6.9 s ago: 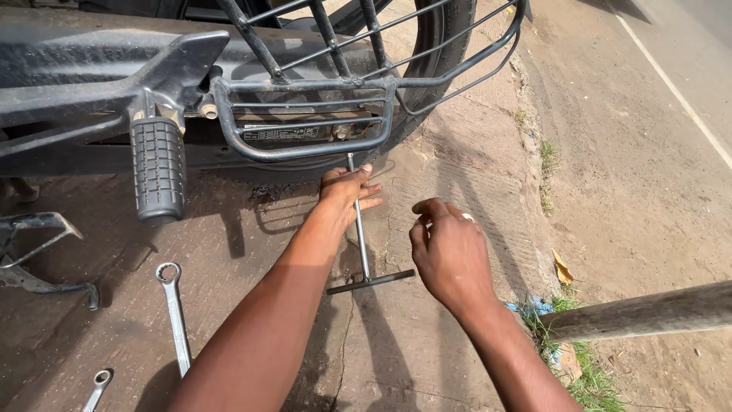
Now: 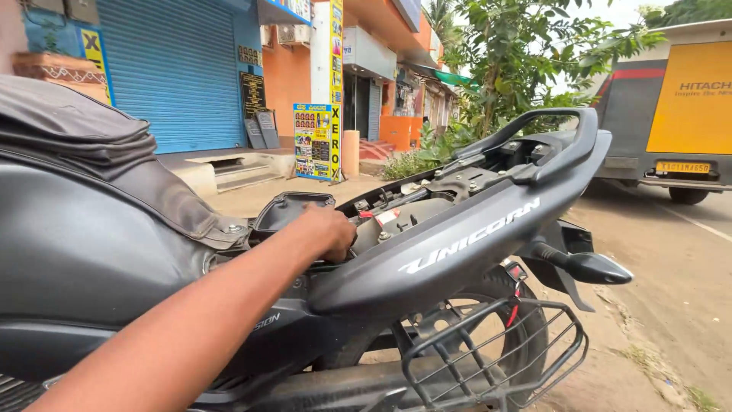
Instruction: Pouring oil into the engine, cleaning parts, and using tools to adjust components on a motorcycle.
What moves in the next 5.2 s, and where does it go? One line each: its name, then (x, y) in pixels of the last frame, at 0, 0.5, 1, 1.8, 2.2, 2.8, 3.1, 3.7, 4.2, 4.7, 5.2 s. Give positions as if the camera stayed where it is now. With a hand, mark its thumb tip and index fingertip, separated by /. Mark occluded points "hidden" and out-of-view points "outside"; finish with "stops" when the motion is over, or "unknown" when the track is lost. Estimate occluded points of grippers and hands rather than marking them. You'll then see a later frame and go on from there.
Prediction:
yellow screwdriver with green handle: hidden (336, 210) (97, 350) outside outside outside outside outside outside outside outside
left hand: (334, 245)/(345, 240) (329, 243)/(334, 230) (150, 314)/(156, 298) outside outside outside outside outside outside outside outside

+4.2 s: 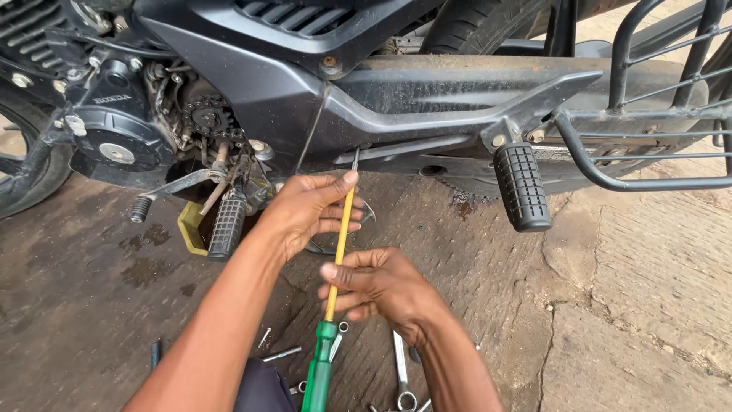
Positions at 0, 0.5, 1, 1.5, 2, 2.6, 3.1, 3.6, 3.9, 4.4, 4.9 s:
silver T-handle socket wrench: (424, 405) (424, 405) (424, 405) (424, 405) (424, 405) (424, 405) (424, 405) (424, 405) (424, 405) (424, 405) (469, 343)
yellow screwdriver with green handle: (336, 275) (341, 262) (332, 266) (406, 303) (380, 402) (380, 402) (380, 402) (380, 402) (380, 402) (380, 402) hidden
left hand: (354, 177)/(358, 194) (349, 176)/(358, 180) (350, 162)/(361, 162) (358, 152)/(355, 157) (355, 152)/(353, 154) (355, 149)/(354, 152) (353, 151)/(350, 153) (445, 370)/(439, 368) (446, 398)/(439, 394) unknown
right hand: (330, 267)/(329, 273) (331, 251)/(326, 264) (334, 257)/(317, 262) (399, 334)/(407, 351) outside (478, 351)/(485, 347) (416, 239)/(408, 225) (466, 319)/(467, 325) (471, 391)/(472, 381) unknown

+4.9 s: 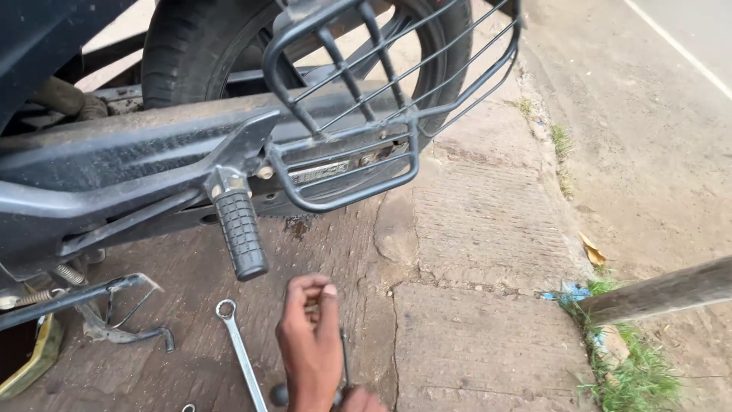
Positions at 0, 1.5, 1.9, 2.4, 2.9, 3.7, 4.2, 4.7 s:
silver T-handle socket wrench: (345, 360) (625, 136) (564, 180) (593, 175) (594, 188) (585, 181) (577, 178) (527, 188)
left hand: (328, 295)/(325, 290) (563, 216)/(543, 242) (468, 198)/(473, 205) (468, 192)/(476, 194) (468, 191)/(473, 194) (454, 187)/(468, 190) (453, 184)/(469, 187) (441, 184)/(458, 188)
right hand: (355, 375)/(367, 376) (477, 235)/(467, 221) (489, 247)/(486, 204) (502, 259)/(499, 237) (496, 246)/(505, 234) (505, 248)/(505, 253) (496, 249)/(492, 244) (505, 252)/(506, 250)

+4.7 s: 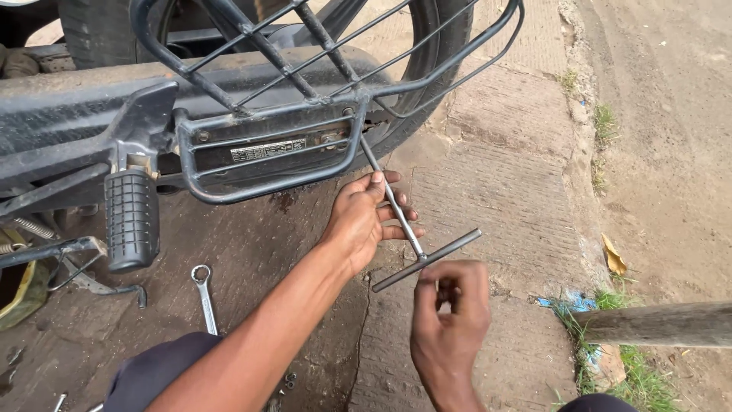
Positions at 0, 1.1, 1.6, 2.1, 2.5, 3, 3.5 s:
silver T-handle socket wrench: (395, 206) (392, 209) (384, 208) (400, 210) (480, 227) (395, 255) (268, 291)
left hand: (377, 175)/(399, 180) (370, 161)/(380, 152) (361, 121)/(354, 124) (344, 111)/(346, 115) (359, 112)/(355, 120) (302, 376)/(301, 370) (206, 223)/(232, 208)
right hand: (426, 265)/(423, 264) (398, 315)/(397, 293) (456, 231)/(457, 223) (406, 237)/(400, 239) (473, 264)/(463, 269) (400, 268)/(397, 252) (247, 360)/(271, 283)

